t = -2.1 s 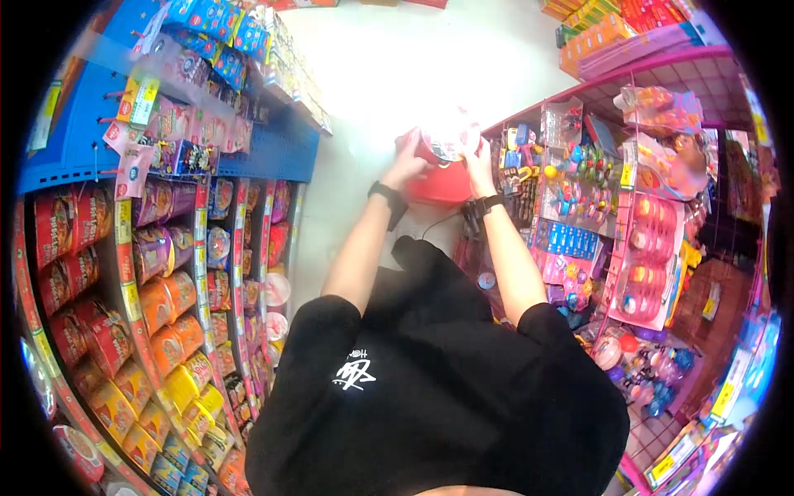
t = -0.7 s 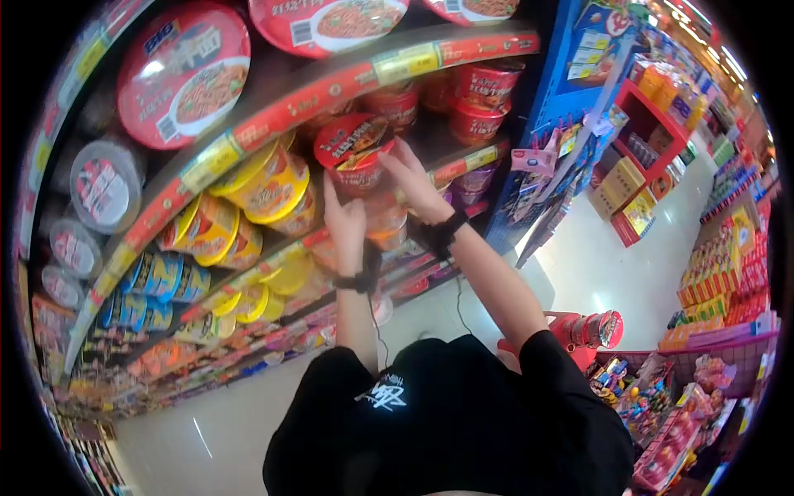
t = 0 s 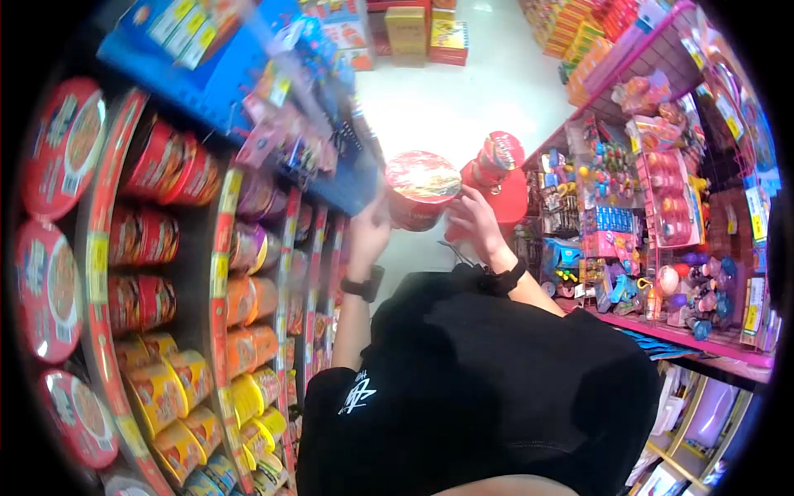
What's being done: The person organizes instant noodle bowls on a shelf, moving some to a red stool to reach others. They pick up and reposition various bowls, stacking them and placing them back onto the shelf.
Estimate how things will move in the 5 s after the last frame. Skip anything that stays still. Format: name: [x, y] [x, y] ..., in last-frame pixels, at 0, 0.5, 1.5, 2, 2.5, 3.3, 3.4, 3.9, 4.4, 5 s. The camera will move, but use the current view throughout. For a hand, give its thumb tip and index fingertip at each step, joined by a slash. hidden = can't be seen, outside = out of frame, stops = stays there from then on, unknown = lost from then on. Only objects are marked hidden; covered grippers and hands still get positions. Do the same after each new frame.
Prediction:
red instant noodle bowl: [156, 161] [156, 161] [156, 161] [156, 161] [153, 185] [501, 93] [517, 97] [531, 120] [527, 128] [527, 128]
red instant noodle bowl: [421, 188] [525, 134] [511, 144] stops
left hand: [381, 223]/[383, 191] [491, 163]/[495, 135] [355, 157]/[356, 137] [160, 211]/[139, 205] [167, 216]/[139, 228] [474, 113]/[466, 91] [494, 113]/[485, 89] [514, 126]/[507, 112] [467, 137]/[466, 120] [205, 233]/[199, 222]
right hand: [465, 196]/[456, 185] [551, 142]/[544, 138] [533, 135]/[543, 130] [187, 175]/[174, 133] [171, 180]/[159, 125] [543, 108]/[530, 100] [559, 112]/[545, 105] [562, 132]/[555, 131] [569, 136]/[568, 133] [417, 129]/[409, 98]

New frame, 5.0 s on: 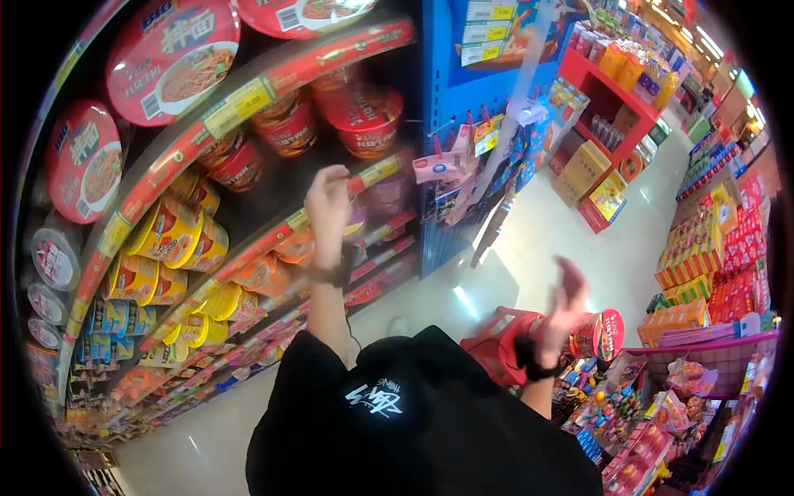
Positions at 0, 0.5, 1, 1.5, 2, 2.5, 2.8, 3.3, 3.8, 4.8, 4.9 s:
red instant noodle bowl: [368, 122] [367, 117] [346, 131] [613, 292] [644, 351] [629, 329] [630, 329] [628, 330] [637, 324] [228, 189] [230, 188]
left hand: [341, 183]/[345, 170] [344, 138]/[332, 114] [322, 191]/[301, 151] [566, 298]/[589, 266] [627, 339]/[643, 325] [606, 324]/[623, 306] [605, 324]/[624, 307] [603, 327]/[619, 300] [611, 341]/[625, 297] [223, 228]/[200, 213] [226, 228]/[202, 214]
right hand: [551, 290]/[568, 265] [375, 158]/[402, 122] [390, 204]/[407, 140] [605, 346]/[633, 326] [626, 386]/[645, 379] [621, 363]/[634, 354] [623, 363]/[636, 354] [620, 360]/[641, 347] [628, 358]/[648, 345] [249, 210]/[246, 171] [251, 209]/[248, 173]

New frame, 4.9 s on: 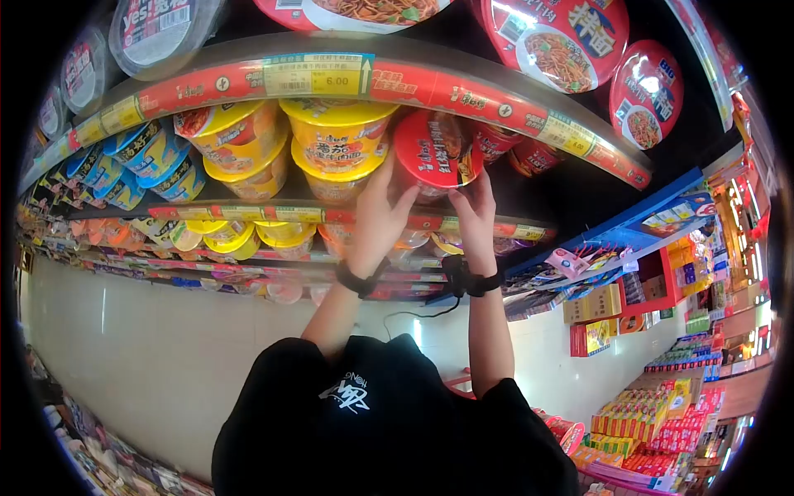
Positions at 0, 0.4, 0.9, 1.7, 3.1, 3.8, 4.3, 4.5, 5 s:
red instant noodle bowl: [438, 153] [432, 160] [434, 176] stops
red instant noodle bowl: [568, 435] [568, 435] [568, 435] [567, 438] [471, 153] [444, 141] stops
left hand: [417, 189]/[395, 150] [415, 192]/[392, 157] [484, 310]/[489, 297] [556, 433]/[570, 416] [462, 186]/[430, 130] [455, 179]/[413, 142] [530, 376]/[541, 369] [529, 405]/[542, 391] [536, 431]/[553, 416]
right hand: [452, 193]/[470, 159] [454, 191]/[465, 162] [490, 344]/[506, 322] [580, 454]/[575, 449] [500, 195]/[524, 162] [515, 247]/[530, 213] [572, 415]/[583, 415] [549, 432]/[560, 437] [549, 442]/[552, 441]

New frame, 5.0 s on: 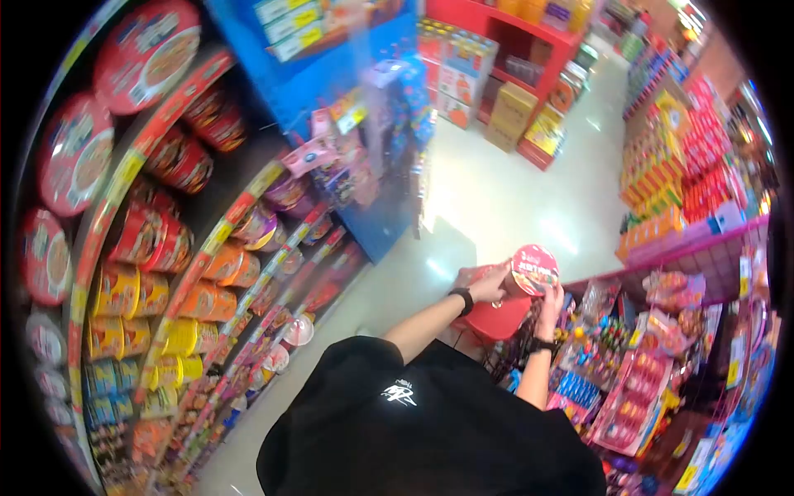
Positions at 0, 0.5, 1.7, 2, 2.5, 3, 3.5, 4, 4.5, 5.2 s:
red instant noodle bowl: [531, 272] [336, 212] [201, 182] stops
red instant noodle bowl: [511, 278] [511, 278] [511, 278] [511, 278] [511, 278] [516, 272] [409, 232] [207, 161] [218, 129] [231, 131]
left hand: [506, 292]/[510, 262] [312, 254]/[283, 231] [204, 233]/[182, 219] [297, 250]/[298, 241] [478, 294]/[485, 280] [498, 283]/[500, 257] [396, 263]/[369, 220] [216, 203]/[183, 189] [246, 168]/[203, 157] [255, 171]/[223, 154]
right hand: [545, 284]/[553, 277] [345, 259]/[368, 193] [217, 202]/[212, 154] [388, 258]/[390, 233] [533, 298]/[550, 297] [531, 285]/[539, 275] [422, 260]/[450, 216] [227, 183]/[237, 129] [229, 148]/[244, 104] [243, 144]/[270, 102]

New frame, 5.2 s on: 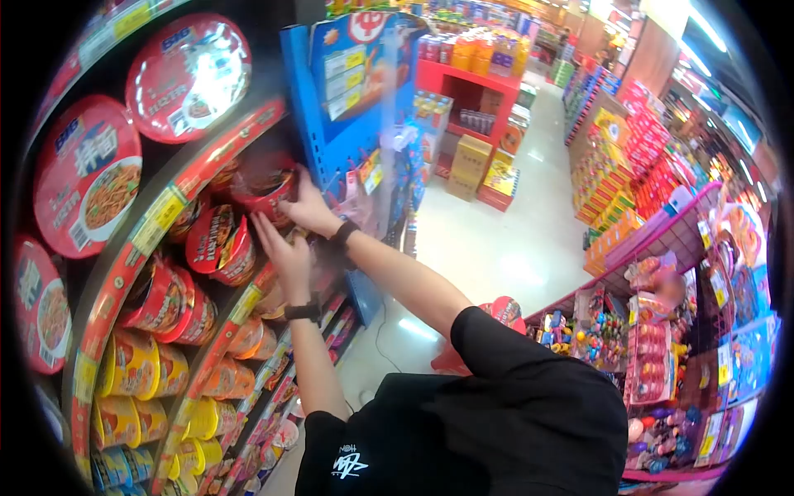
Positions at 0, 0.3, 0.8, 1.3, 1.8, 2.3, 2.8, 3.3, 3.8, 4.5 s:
red instant noodle bowl: [502, 311] [502, 311] [502, 311] [502, 311] [502, 311] [502, 311] [502, 311] [490, 293] [336, 276] [205, 230]
left hand: [293, 231]/[258, 211] [288, 240]/[259, 212] [290, 239]/[264, 216] [287, 244]/[258, 225] [284, 242]/[250, 227] [339, 292]/[330, 278] [467, 323]/[466, 316] [481, 296]/[467, 288] [332, 303]/[277, 290] [222, 274]/[181, 253]
right hand: [278, 203]/[301, 161] [275, 218]/[300, 162] [276, 221]/[300, 172] [271, 214]/[288, 176] [271, 215]/[287, 172] [376, 309]/[370, 280] [516, 324]/[527, 324] [512, 300]/[508, 290] [369, 312]/[375, 242] [255, 245]/[258, 199]

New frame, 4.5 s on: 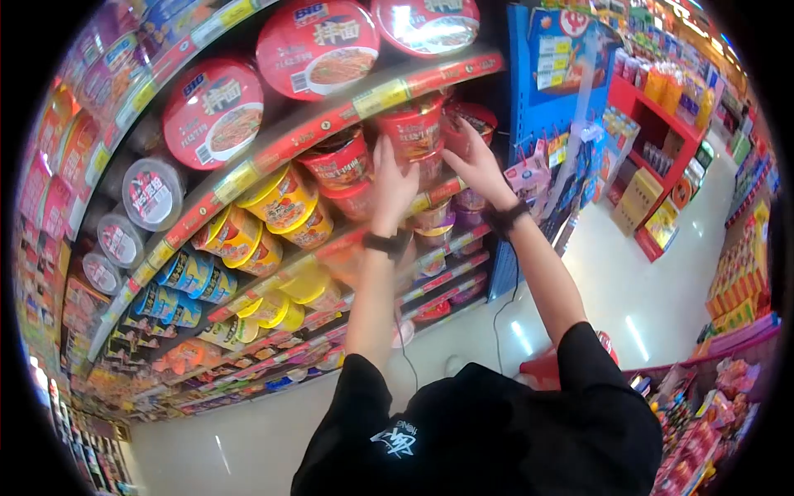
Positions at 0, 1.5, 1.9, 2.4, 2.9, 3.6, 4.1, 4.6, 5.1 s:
red instant noodle bowl: [603, 343] [613, 281] [582, 183] [485, 112] [465, 106] stops
left hand: [412, 164]/[384, 134] [584, 310]/[574, 278] [550, 215]/[521, 181] [481, 149]/[446, 117] [474, 145]/[444, 115] [252, 313]/[246, 304] [224, 314]/[218, 307] [217, 306]/[213, 310] [218, 306]/[213, 310]
right hand: [450, 155]/[464, 123] [624, 304]/[630, 294] [583, 229]/[606, 188] [501, 137]/[523, 98] [482, 111]/[495, 88] [379, 140]/[368, 115] outside outside [210, 6]/outside

